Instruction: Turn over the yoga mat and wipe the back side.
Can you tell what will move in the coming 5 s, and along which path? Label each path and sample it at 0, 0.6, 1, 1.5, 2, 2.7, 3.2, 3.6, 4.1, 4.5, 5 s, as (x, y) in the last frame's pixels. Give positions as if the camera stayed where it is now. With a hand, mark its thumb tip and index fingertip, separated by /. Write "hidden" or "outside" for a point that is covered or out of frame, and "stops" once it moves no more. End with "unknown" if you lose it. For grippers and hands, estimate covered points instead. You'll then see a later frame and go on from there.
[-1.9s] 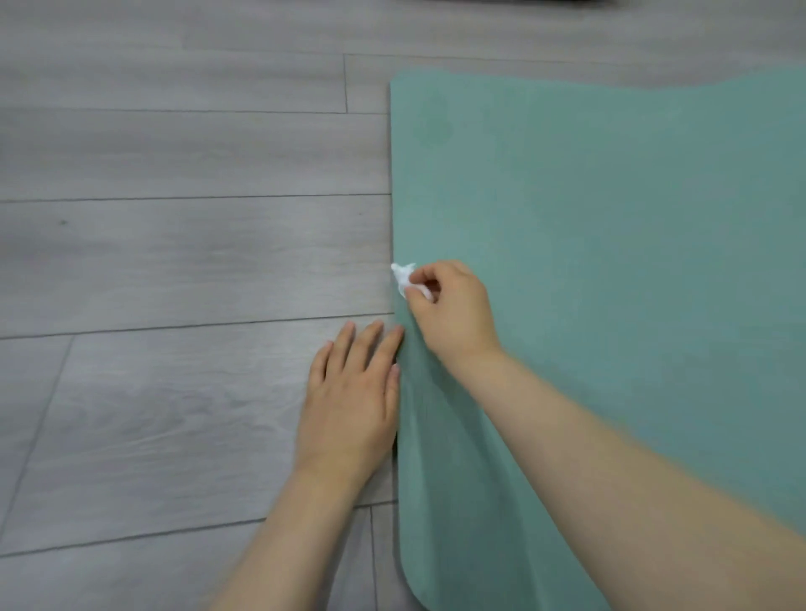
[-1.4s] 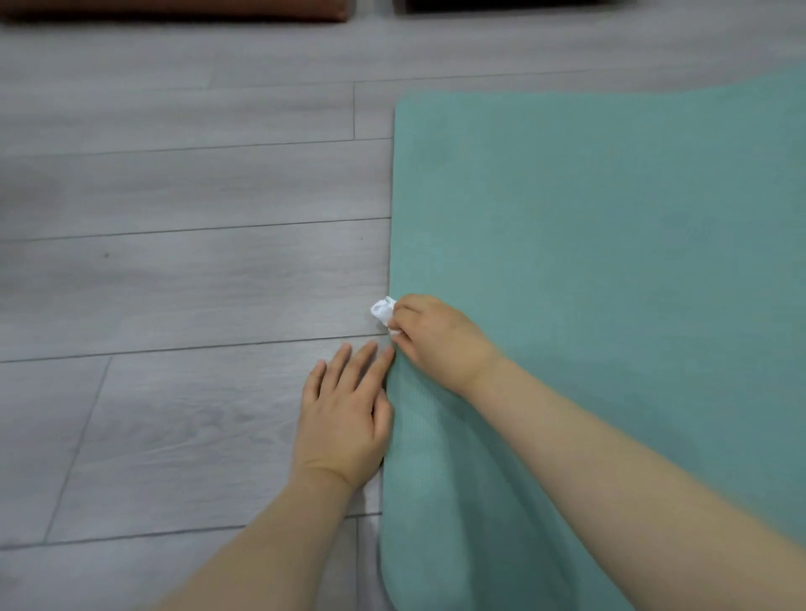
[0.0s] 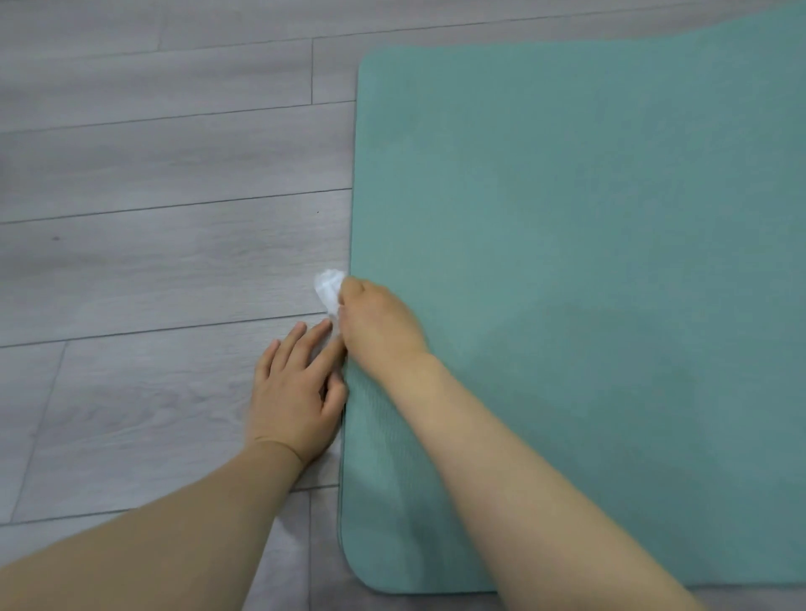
crumpled white wipe: (330, 291) (454, 285) (574, 310) (391, 328) (345, 356) (334, 370) (358, 389) (652, 414) (473, 441) (350, 465) (507, 452)
left hand: (333, 376)/(341, 335) (332, 373)/(343, 333) (331, 373)/(344, 332) (330, 374)/(340, 335) (340, 371)/(341, 331) (331, 370)/(341, 330) (336, 367)/(339, 331) (338, 367)/(339, 330) (341, 372)/(339, 332) (352, 376)/(339, 332) (355, 379)/(340, 332)
right hand: (353, 297)/(349, 285) (457, 290)/(468, 285) (583, 315)/(594, 334) (394, 324)/(407, 332) (366, 363)/(365, 355) (342, 387)/(345, 383) (371, 395)/(371, 374) (656, 417)/(671, 428) (491, 455)/(506, 460) (364, 470)/(372, 469) (505, 458)/(526, 475)

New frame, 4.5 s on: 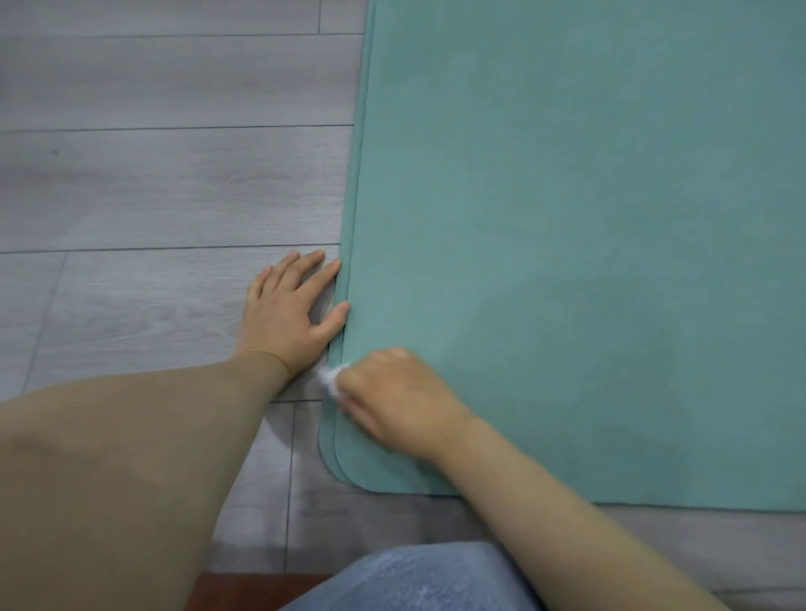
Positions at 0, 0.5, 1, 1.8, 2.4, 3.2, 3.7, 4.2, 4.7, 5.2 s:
crumpled white wipe: (334, 379) (479, 379) (552, 458) (628, 478) (460, 462) (360, 438) (364, 447) (357, 356) (433, 212) (507, 179)
right hand: (346, 385)/(354, 384) (477, 385)/(495, 400) (560, 454)/(579, 470) (635, 469)/(655, 493) (469, 458)/(482, 463) (368, 413)/(374, 412) (391, 446)/(398, 442) (382, 356)/(389, 355) (457, 221)/(462, 221) (516, 197)/(526, 190)

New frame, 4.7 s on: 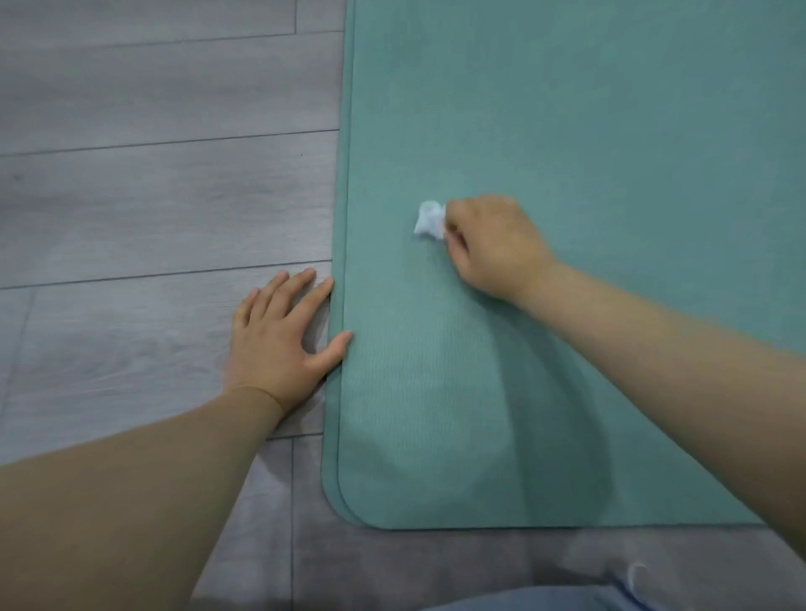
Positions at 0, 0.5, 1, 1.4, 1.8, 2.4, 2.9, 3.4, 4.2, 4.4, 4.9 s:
green yoga mat: (611, 214) (611, 214) (611, 214) (611, 214) (611, 214) (611, 214) (611, 214) (611, 214) (611, 214) (647, 220) (644, 226)
crumpled white wipe: (431, 220) (508, 179) (537, 198) (554, 517) (532, 307) (585, 351) (622, 155) (665, 422) (661, 491) (666, 503) (663, 497)
left hand: (344, 331)/(325, 280) (343, 331)/(325, 282) (344, 332)/(324, 282) (343, 333)/(324, 283) (342, 331)/(324, 283) (343, 333)/(324, 284) (343, 331)/(324, 283) (344, 333)/(324, 284) (350, 415)/(320, 394) (349, 492)/(339, 505) (458, 509)/(460, 504)
right hand: (457, 229)/(463, 229) (518, 198)/(529, 189) (550, 209)/(552, 200) (561, 489)/(581, 493) (561, 316)/(566, 319) (605, 359)/(619, 372) (646, 157)/(645, 162) (690, 442)/(696, 454) (693, 519)/(688, 512) (700, 535)/(699, 519) (701, 549)/(695, 509)

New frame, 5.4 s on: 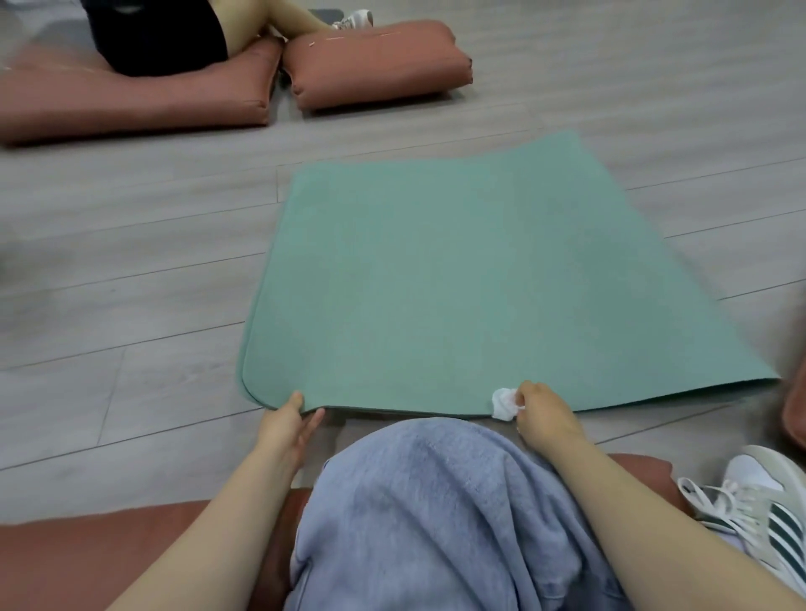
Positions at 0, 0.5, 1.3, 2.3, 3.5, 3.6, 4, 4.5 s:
green yoga mat: (469, 280) (438, 291) (427, 293) (323, 302) (343, 299) stops
crumpled white wipe: (505, 404) (520, 428) (519, 422) (444, 374) (422, 354) (402, 344) (312, 298) (307, 285)
left hand: (300, 396)/(297, 390) (227, 426)/(175, 382) (339, 448)/(344, 399) (231, 445)/(251, 409) (245, 368)/(232, 349) (240, 370)/(232, 350) (232, 373)/(231, 351) (232, 376)/(229, 355)
right hand: (527, 409)/(521, 402) (523, 438)/(511, 401) (539, 420)/(525, 410) (465, 369)/(446, 346) (431, 351)/(430, 339) (413, 342)/(410, 331) (320, 296)/(317, 292) (314, 285)/(317, 284)

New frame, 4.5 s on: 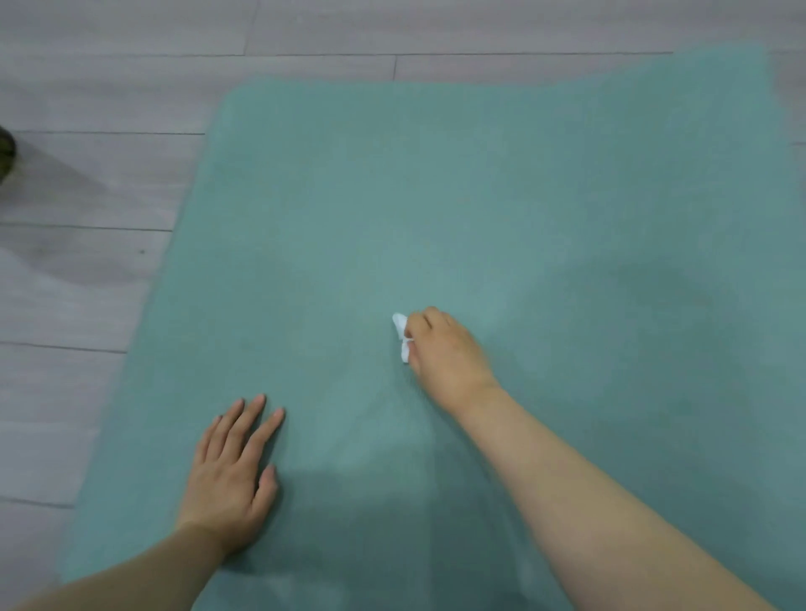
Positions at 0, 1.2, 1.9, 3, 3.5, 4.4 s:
crumpled white wipe: (403, 336) (466, 342) (555, 321) (384, 410) (364, 428) (649, 463)
left hand: (269, 465)/(273, 413) (313, 355)/(318, 313) stops
right hand: (413, 340)/(419, 339) (480, 360)/(478, 343) (563, 333)/(570, 334) (396, 416)/(393, 406) (387, 449)/(380, 438) (664, 446)/(657, 471)

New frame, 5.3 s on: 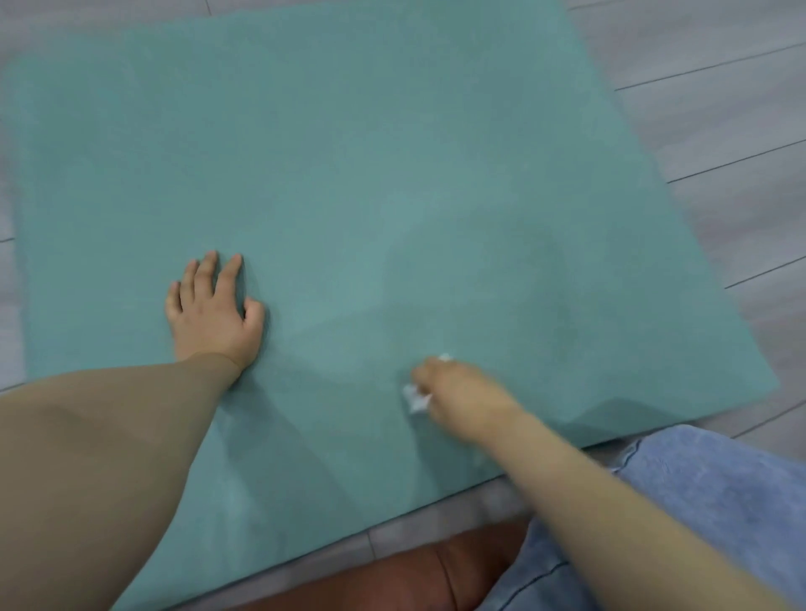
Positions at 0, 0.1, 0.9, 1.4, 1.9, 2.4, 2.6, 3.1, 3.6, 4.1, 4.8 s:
crumpled white wipe: (417, 396) (520, 342) (421, 476) (458, 453) (568, 429) (351, 306) (364, 216) (383, 252) (449, 376) (533, 415) (537, 395)
right hand: (418, 391)/(421, 391) (520, 344)/(527, 341) (432, 489)/(422, 487) (468, 463)/(466, 469) (575, 424)/(580, 426) (372, 317)/(363, 317) (374, 224)/(369, 224) (374, 260)/(386, 259) (456, 404)/(446, 381) (541, 440)/(540, 435) (544, 411)/(533, 394)

